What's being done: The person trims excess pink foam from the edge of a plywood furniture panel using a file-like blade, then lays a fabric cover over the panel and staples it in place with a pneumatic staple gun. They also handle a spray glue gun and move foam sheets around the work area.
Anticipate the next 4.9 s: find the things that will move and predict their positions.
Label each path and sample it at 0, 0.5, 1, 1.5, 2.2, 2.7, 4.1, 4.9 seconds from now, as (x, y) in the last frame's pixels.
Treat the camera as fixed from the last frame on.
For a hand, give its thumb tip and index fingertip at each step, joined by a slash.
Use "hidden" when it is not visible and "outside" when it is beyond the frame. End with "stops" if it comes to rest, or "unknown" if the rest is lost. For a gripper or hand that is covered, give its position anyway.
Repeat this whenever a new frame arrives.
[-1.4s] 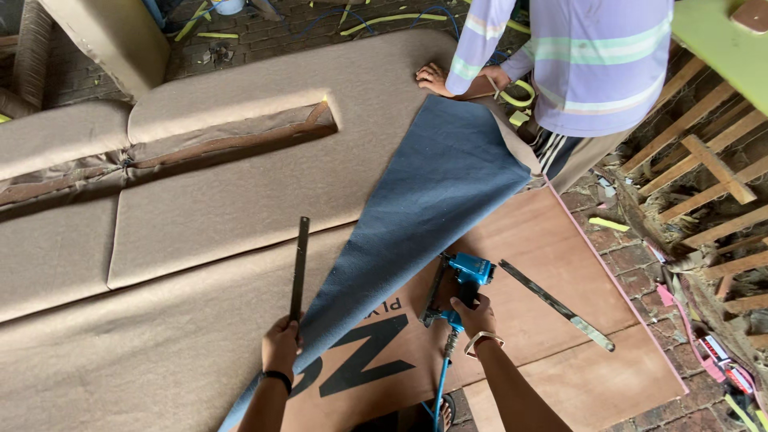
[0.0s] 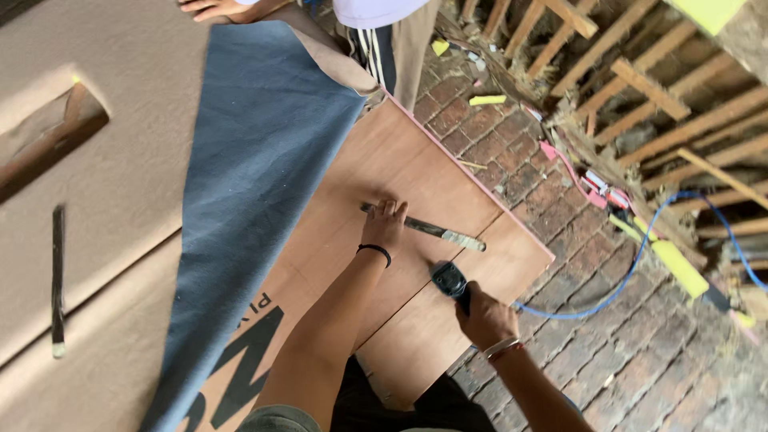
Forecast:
blue pneumatic staple gun: (454, 286) (447, 266) (462, 260) (460, 264) (429, 266) (365, 284) (365, 284) (347, 359)
long worn metal blade with pale tip: (424, 227) (408, 236) (202, 198) outside stops
beige fabric cover with blue backing: (180, 258) (180, 258) (180, 258) (169, 291) (219, 273) (199, 283) (228, 291) (213, 319)
left hand: (400, 218)/(405, 198) (373, 243)/(371, 226) (200, 240)/(196, 235) (230, 254)/(193, 259) (331, 304)/(320, 298) (348, 323)/(316, 300) (349, 315)/(348, 288) (366, 315)/(363, 287)
right hand: (457, 303)/(469, 291) (449, 285)/(464, 267) (468, 274)/(476, 273) (471, 281)/(484, 282) (441, 283)/(452, 256) (362, 299)/(330, 286) (392, 303)/(388, 298) (397, 343)/(406, 341)

